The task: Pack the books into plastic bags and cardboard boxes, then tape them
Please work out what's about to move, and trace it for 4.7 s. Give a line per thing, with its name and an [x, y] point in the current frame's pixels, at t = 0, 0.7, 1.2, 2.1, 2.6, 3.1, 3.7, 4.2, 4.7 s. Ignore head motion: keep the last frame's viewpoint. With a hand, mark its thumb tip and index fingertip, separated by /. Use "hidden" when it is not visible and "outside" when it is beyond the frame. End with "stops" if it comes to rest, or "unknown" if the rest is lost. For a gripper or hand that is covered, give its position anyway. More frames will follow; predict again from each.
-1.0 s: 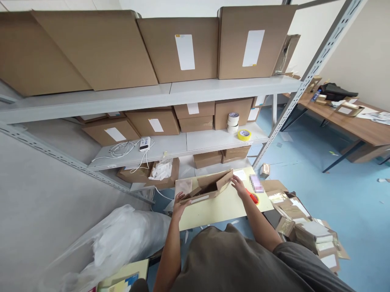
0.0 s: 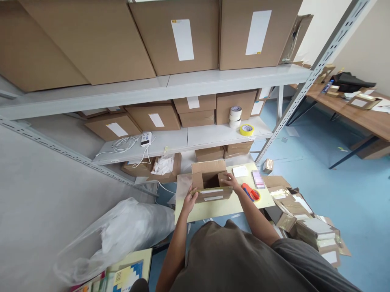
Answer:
small cardboard box with white labels: [211, 182] [210, 182] [211, 187] [211, 196] [217, 191] [219, 189] [220, 189] [220, 191] [219, 193]
orange and blue tape dispenser: [250, 192] [250, 192] [250, 192] [250, 192] [250, 192] [249, 190] [251, 183] [239, 185] [224, 188]
right hand: [222, 178]/[223, 175] [226, 185]/[227, 177] [226, 182]/[229, 179] [226, 188]/[227, 191] [244, 183]/[247, 176] [248, 198]/[248, 194] [251, 191]/[252, 187] unknown

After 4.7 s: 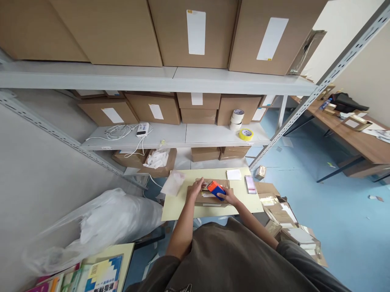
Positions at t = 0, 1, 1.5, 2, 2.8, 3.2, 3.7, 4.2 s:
small cardboard box with white labels: [210, 195] [210, 195] [210, 195] [212, 194] [215, 191] [216, 190] stops
orange and blue tape dispenser: [216, 190] [225, 188] [222, 189] [222, 190] [246, 189] [243, 190] [244, 195] [247, 200]
left hand: [203, 178]/[206, 184] [189, 182]/[189, 181] [192, 188]/[192, 189] [199, 186]/[198, 186] stops
right hand: [217, 194]/[218, 193] [222, 188]/[230, 190] [219, 189]/[226, 190] [219, 190]/[225, 190] [244, 190]/[250, 185] [239, 191]/[244, 187] [242, 196]/[244, 198] [228, 188]/[228, 190]

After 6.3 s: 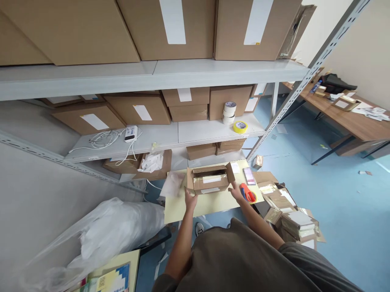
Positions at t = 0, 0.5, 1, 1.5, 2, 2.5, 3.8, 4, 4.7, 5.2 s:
small cardboard box with white labels: [210, 178] [210, 179] [212, 183] [212, 182] [213, 182] [220, 185] [215, 188] stops
book in white plastic bag: [172, 185] [172, 185] [172, 185] [172, 185] [172, 185] [172, 185] [161, 189] [159, 185] [221, 170] [222, 175]
left hand: [193, 191]/[182, 184] [202, 181]/[199, 177] [204, 198]/[202, 192] [203, 196]/[205, 192] [205, 197]/[207, 190] [201, 196]/[200, 185] [160, 197]/[160, 195] [156, 194]/[157, 189] [211, 178]/[208, 175] [223, 184]/[220, 186]
right hand: [229, 189]/[227, 178] [221, 179]/[216, 174] [219, 171]/[215, 163] [221, 175]/[217, 168] [222, 176]/[218, 167] [205, 180]/[203, 169] unknown

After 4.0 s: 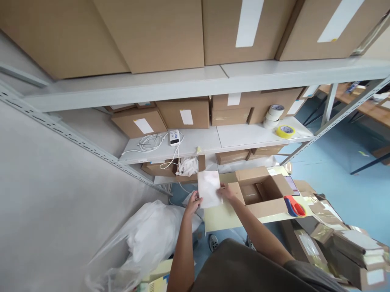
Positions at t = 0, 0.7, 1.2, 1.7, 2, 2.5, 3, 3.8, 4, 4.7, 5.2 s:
small cardboard box with white labels: [259, 192] [259, 192] [259, 192] [260, 189] [259, 188] [258, 188] [257, 185] [253, 188] [251, 187] stops
orange and blue tape dispenser: [294, 206] [294, 206] [294, 206] [294, 206] [294, 206] [294, 206] [294, 206] [294, 206] [294, 206] [293, 198] [289, 196]
book in white plastic bag: [210, 189] [285, 177] [287, 182] [298, 189] [298, 189] [298, 189] [298, 189] hidden hidden hidden hidden
left hand: [203, 198]/[200, 192] [262, 184]/[255, 181] [274, 191]/[268, 193] [240, 194]/[231, 188] [257, 199]/[247, 190] [259, 214]/[254, 193] [251, 195]/[242, 188] [241, 171]/[238, 172] [241, 179]/[235, 175] [239, 181]/[233, 183] [238, 181]/[232, 183]
right hand: [217, 191]/[218, 187] [280, 180]/[273, 173] [265, 173]/[257, 169] [271, 174]/[265, 167] [287, 182]/[286, 173] [283, 186]/[277, 178] [283, 186]/[276, 181] [272, 192]/[271, 188] [273, 193]/[271, 189] [292, 196]/[292, 196] [288, 201]/[287, 200]

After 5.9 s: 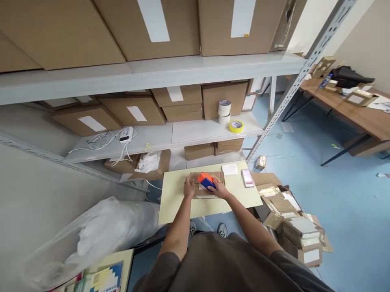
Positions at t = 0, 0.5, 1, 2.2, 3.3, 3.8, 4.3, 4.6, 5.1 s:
small cardboard box with white labels: [206, 187] [207, 187] [207, 187] [207, 187] [205, 182] [182, 182] [179, 185] [203, 184] [202, 181]
orange and blue tape dispenser: [207, 181] [208, 181] [210, 178] [213, 176] [231, 178] [165, 176] [151, 179] [189, 178] [218, 182]
left hand: [193, 179]/[189, 177] [203, 172]/[206, 174] [201, 170]/[203, 172] [189, 184]/[187, 183] [193, 178]/[193, 181] [174, 176]/[176, 177] [178, 176]/[178, 176] [199, 175]/[198, 176] [198, 173]/[198, 174]
right hand: [209, 187]/[210, 184] [213, 187]/[214, 187] [213, 180]/[215, 183] [215, 180]/[220, 180] [237, 183]/[245, 182] [195, 178]/[204, 180] [183, 178]/[193, 177] [209, 179]/[217, 180] [231, 181]/[238, 184]

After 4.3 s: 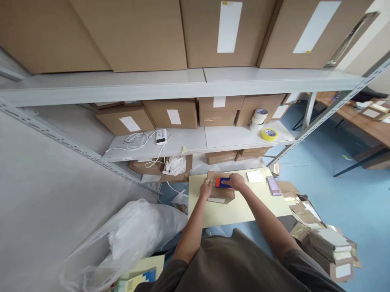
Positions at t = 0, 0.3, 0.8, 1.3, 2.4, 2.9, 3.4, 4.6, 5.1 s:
small cardboard box with white labels: [220, 189] [243, 189] [241, 185] [223, 188] [248, 192] [227, 188] [233, 190] [244, 187] [242, 188]
orange and blue tape dispenser: [224, 182] [249, 185] [269, 188] [223, 181] [283, 202] [232, 182] [234, 182] [268, 196] [270, 197]
left hand: [212, 180]/[210, 180] [233, 180]/[230, 180] [230, 178]/[228, 178] [207, 176]/[206, 176] [229, 184]/[228, 184] [212, 177]/[212, 177] [221, 178]/[220, 179] [228, 180]/[223, 179] [228, 180]/[225, 180]
right hand: [222, 182]/[229, 182] [247, 184]/[255, 186] [268, 188]/[275, 191] [222, 181]/[228, 183] [280, 201]/[288, 204] [230, 181]/[237, 183] [230, 183]/[236, 180] [266, 202]/[265, 199] [250, 187]/[249, 183]

